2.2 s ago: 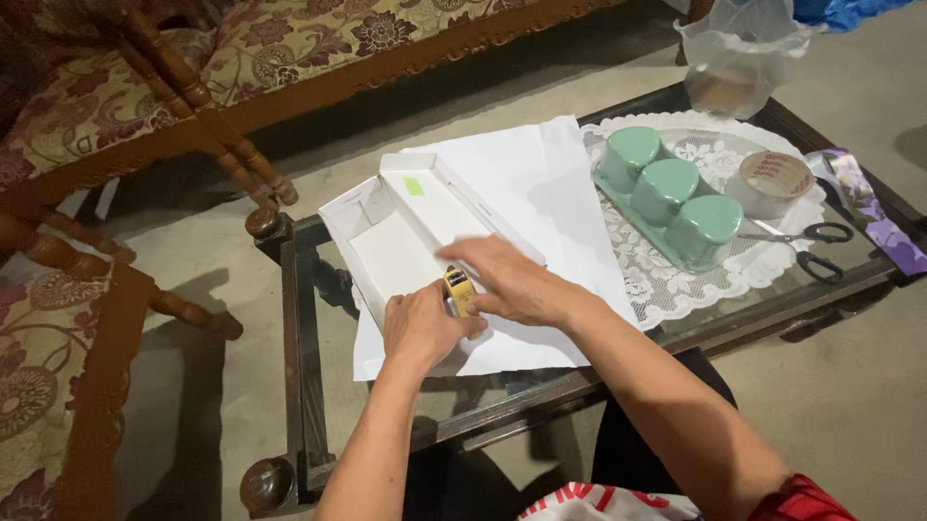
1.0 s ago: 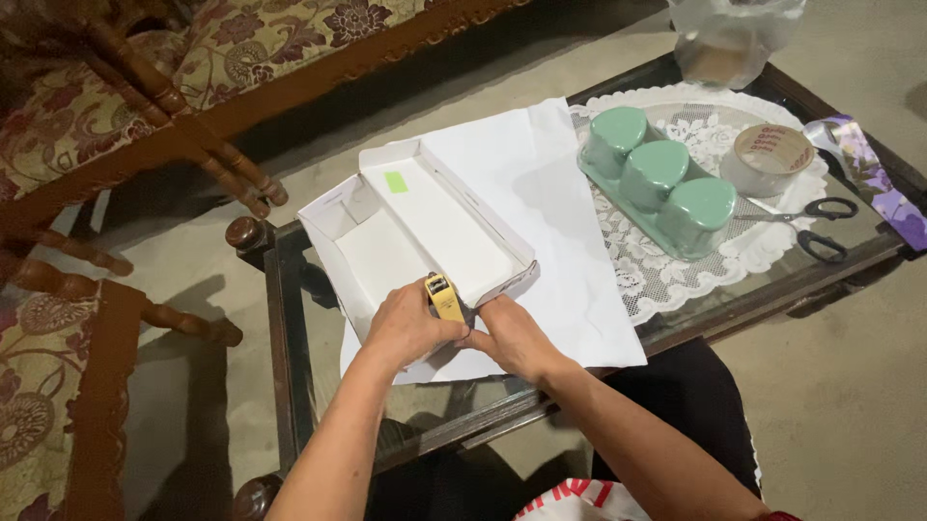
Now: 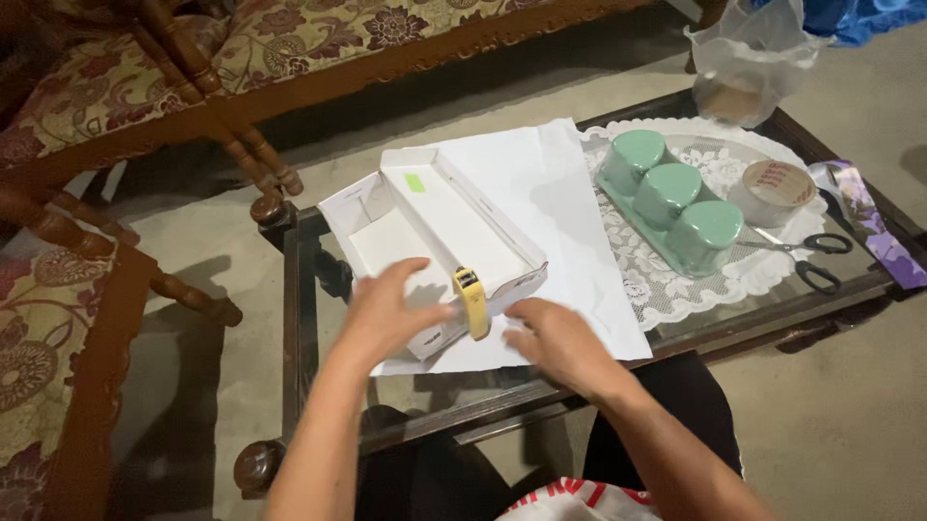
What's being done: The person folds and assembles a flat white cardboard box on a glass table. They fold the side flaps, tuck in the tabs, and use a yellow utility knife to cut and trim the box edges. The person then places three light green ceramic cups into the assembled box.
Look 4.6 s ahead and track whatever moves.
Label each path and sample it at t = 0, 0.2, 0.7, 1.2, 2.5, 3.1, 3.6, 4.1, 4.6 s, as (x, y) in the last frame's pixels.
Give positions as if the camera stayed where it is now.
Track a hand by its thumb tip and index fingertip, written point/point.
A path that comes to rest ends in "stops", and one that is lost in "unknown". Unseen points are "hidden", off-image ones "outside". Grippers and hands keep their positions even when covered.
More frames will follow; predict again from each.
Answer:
yellow stapler: (472, 302) (472, 302) (475, 287) (478, 268) (559, 343) stops
left hand: (449, 318)/(423, 265) (409, 346)/(389, 292) (405, 341)/(394, 330) (416, 334)/(405, 330) (442, 315)/(437, 307) (460, 315)/(448, 314) (460, 321)/(455, 300) (476, 319)/(465, 317) (487, 318)/(478, 311)
right hand: (498, 332)/(502, 301) (491, 312)/(491, 260) (446, 287)/(447, 271) (508, 208)/(500, 196) (474, 301)/(478, 286) (484, 311)/(490, 263) (492, 326)/(531, 241) (506, 311)/(525, 262) (513, 311)/(528, 261)

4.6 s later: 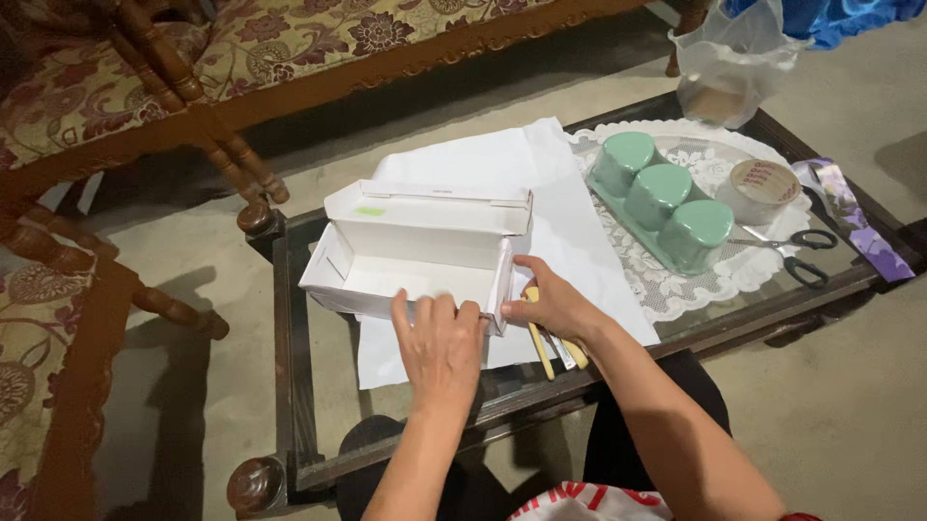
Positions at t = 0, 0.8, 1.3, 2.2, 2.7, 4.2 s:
white cardboard box: (420, 258) (417, 256) (404, 275) (399, 288) (400, 289) (402, 280)
left hand: (481, 322)/(471, 316) (491, 295)/(480, 289) (499, 291)/(486, 277) (499, 298)/(492, 302) (498, 291)/(495, 294) (484, 310)/(481, 316)
right hand: (505, 314)/(518, 264) (526, 275)/(516, 293) (518, 285)/(506, 300) (518, 296)/(524, 295) (517, 295)/(522, 297) (503, 295)/(494, 278)

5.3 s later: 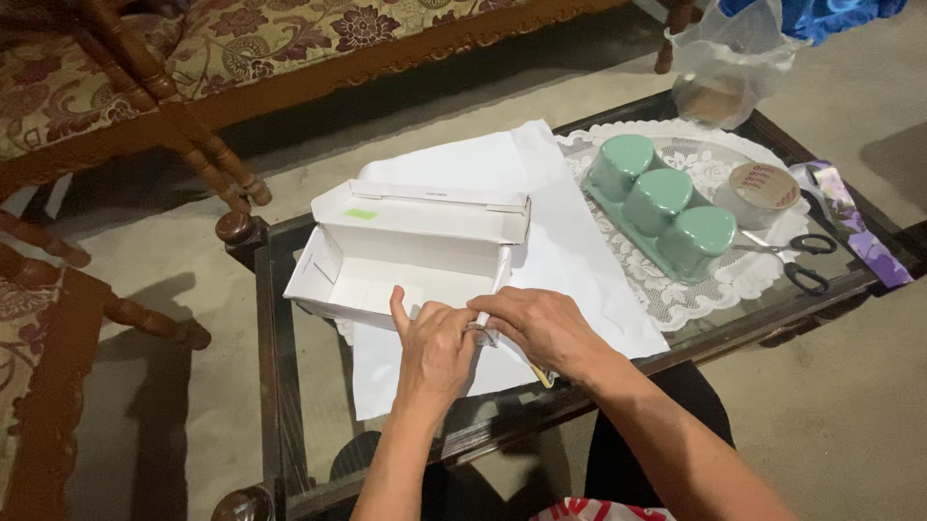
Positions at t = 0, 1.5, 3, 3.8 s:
yellow stapler: (540, 370) (519, 322) (447, 335) (478, 319)
left hand: (471, 330)/(473, 318) (469, 330)/(466, 329) (461, 329)/(458, 331) (506, 334)/(460, 306)
right hand: (488, 324)/(474, 303) (550, 299)/(535, 255) (478, 323)/(443, 292) (484, 327)/(456, 284)

